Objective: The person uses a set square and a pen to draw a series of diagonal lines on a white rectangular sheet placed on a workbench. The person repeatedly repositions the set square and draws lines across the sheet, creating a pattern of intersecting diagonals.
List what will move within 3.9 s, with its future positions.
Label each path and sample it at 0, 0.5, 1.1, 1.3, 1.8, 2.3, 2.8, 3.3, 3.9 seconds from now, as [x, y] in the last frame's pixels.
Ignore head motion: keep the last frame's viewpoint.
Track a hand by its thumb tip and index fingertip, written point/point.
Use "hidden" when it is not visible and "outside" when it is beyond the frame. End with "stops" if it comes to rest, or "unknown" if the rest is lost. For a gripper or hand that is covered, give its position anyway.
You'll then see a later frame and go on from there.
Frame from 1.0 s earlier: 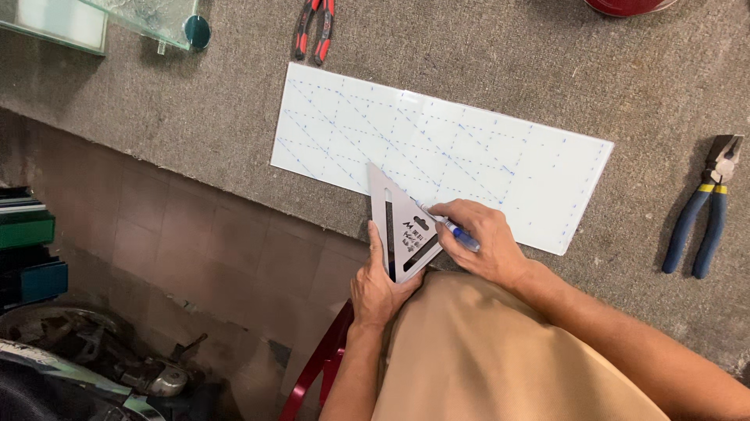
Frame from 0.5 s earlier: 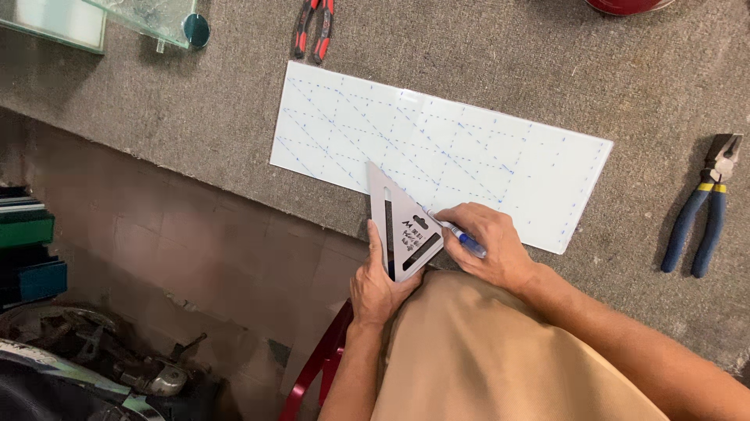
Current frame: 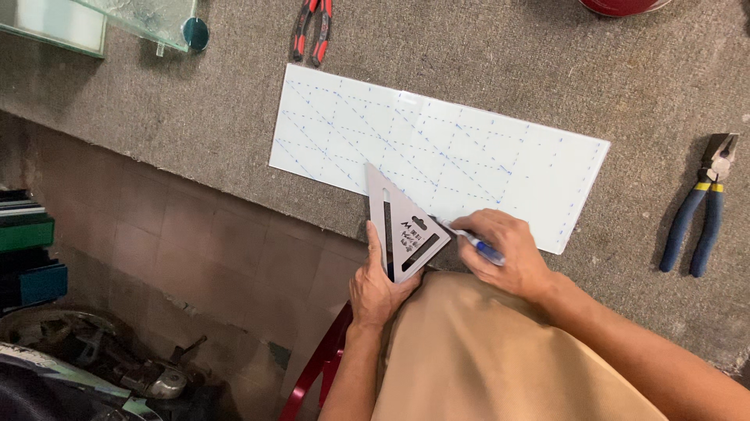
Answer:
silver triangular set square: [400, 227] [427, 242] [449, 250] [460, 256] [465, 254] stops
blue and white pen: [475, 242] [564, 259] [584, 324] [611, 280] [536, 266] [537, 274] [540, 274] [541, 271] [495, 228]
left hand: [420, 272]/[366, 222] [448, 291]/[390, 236] [464, 297]/[409, 238] [483, 303]/[418, 245] [480, 289]/[416, 243] [479, 269]/[422, 232] [468, 260]/[431, 229] stops
right hand: [457, 238]/[450, 229] [557, 259]/[552, 244] [575, 319]/[569, 300] [596, 283]/[588, 263] [529, 283]/[524, 275] [541, 294]/[527, 286] [537, 290]/[523, 283] [533, 288]/[522, 281] [486, 231]/[474, 214]

